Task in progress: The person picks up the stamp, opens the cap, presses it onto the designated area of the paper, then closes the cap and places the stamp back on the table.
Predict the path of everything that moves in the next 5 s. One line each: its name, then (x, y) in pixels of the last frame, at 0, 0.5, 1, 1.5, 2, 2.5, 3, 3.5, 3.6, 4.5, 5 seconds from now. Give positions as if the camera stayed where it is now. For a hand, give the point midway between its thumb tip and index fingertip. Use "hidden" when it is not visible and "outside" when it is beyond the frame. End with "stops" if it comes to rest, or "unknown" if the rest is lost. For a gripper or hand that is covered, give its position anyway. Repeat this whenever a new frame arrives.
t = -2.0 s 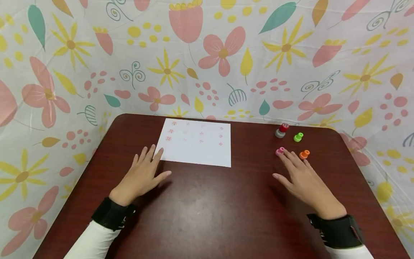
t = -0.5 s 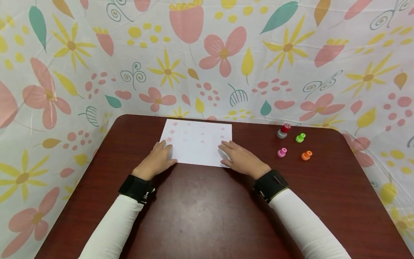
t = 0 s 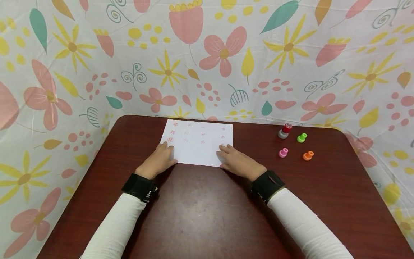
white sheet of paper with stamp marks: (197, 143) (201, 144) (207, 145) (216, 147) (223, 147) (230, 148) (234, 148) stops
left hand: (181, 156) (184, 159) (190, 160) (198, 162) (206, 163) (213, 164) (217, 164) (218, 163) (218, 162) (210, 161) (209, 169)
right hand: (225, 160) (229, 161) (236, 163) (245, 165) (253, 165) (260, 165) (265, 166) (265, 164) (266, 163) (290, 128) (289, 130)

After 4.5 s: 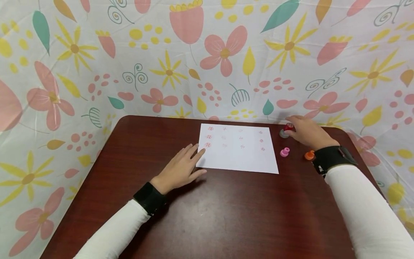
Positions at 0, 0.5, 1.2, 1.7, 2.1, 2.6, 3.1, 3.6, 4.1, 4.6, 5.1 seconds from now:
red and gray stamp: (288, 129) (287, 129) (286, 126) (275, 122) (263, 125) (246, 136) (236, 142) (234, 144) (232, 144) (229, 142) (229, 143)
gray stamp cap: (284, 135) (283, 135) (283, 133) (267, 126) (252, 127) (232, 137) (221, 142) (218, 144) (217, 142) stops
left hand: (211, 161) (210, 169) (209, 164) (214, 152) (225, 146) (231, 139) (231, 139) (232, 144) (230, 142) (226, 141) (226, 142)
right hand: (291, 127) (291, 129) (289, 128) (280, 122) (267, 127) (252, 139) (241, 145) (239, 147) (237, 146) stops

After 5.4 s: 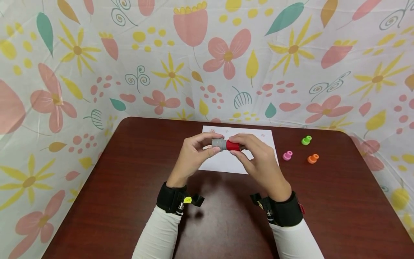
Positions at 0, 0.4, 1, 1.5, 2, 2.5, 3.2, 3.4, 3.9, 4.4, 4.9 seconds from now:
red and gray stamp: (232, 145) (239, 142) (218, 148) (211, 151) (209, 152) (207, 153) (207, 154) (207, 154) (207, 155) (208, 154) (213, 147)
gray stamp cap: (215, 144) (200, 135) (188, 132) stops
left hand: (226, 143) (210, 136) (198, 131) stops
right hand: (237, 146) (244, 144) (222, 149) (215, 151) (213, 154) (212, 155) (212, 155) (213, 155) (212, 154) (213, 154) (216, 148)

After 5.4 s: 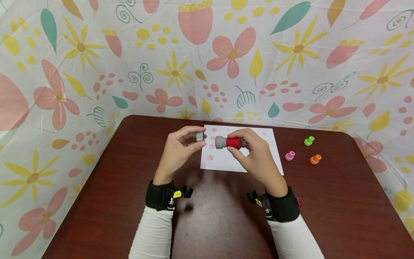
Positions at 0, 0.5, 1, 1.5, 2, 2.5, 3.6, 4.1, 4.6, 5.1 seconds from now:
red and gray stamp: (230, 142) (231, 142) (230, 144) (231, 144) (227, 144) (202, 137) (170, 124) stops
gray stamp cap: (201, 136) (209, 141) (213, 143) (215, 145) (216, 147) (195, 141) (171, 131) (171, 131) hidden hidden
left hand: (211, 137) (219, 141) (224, 144) (229, 145) (229, 146) (208, 139) (177, 128) (177, 126) (179, 119) (189, 130)
right hand: (235, 144) (235, 143) (232, 145) (232, 145) (231, 142) (234, 142) (234, 149) (234, 151) (259, 141) (302, 127)

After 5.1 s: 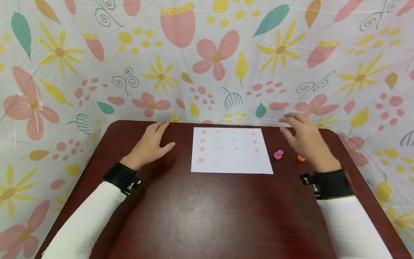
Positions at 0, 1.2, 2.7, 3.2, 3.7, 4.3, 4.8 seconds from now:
green stamp: hidden (296, 138) (277, 127) (256, 135) (241, 142) (233, 145) (232, 145)
green stamp cap: hidden (294, 141) (271, 128) (249, 135) (233, 142) (225, 144) (224, 144)
left hand: (177, 133) (213, 178) (210, 148) (218, 139) (228, 139) (234, 145) (233, 145)
right hand: (287, 125) (301, 139) (281, 128) (260, 137) (245, 144) (237, 148) (237, 148)

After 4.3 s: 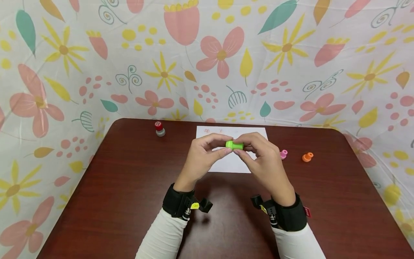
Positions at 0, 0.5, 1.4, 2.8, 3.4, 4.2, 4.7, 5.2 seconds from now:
green stamp: (236, 145) (235, 146) (239, 145) (223, 154) (221, 156) stops
green stamp cap: (228, 145) (227, 145) (215, 140) (202, 134) (201, 134) stops
left hand: (238, 146) (236, 145) (224, 140) (211, 134) (210, 134) (207, 133) stops
right hand: (241, 148) (240, 148) (243, 148) (227, 155) stops

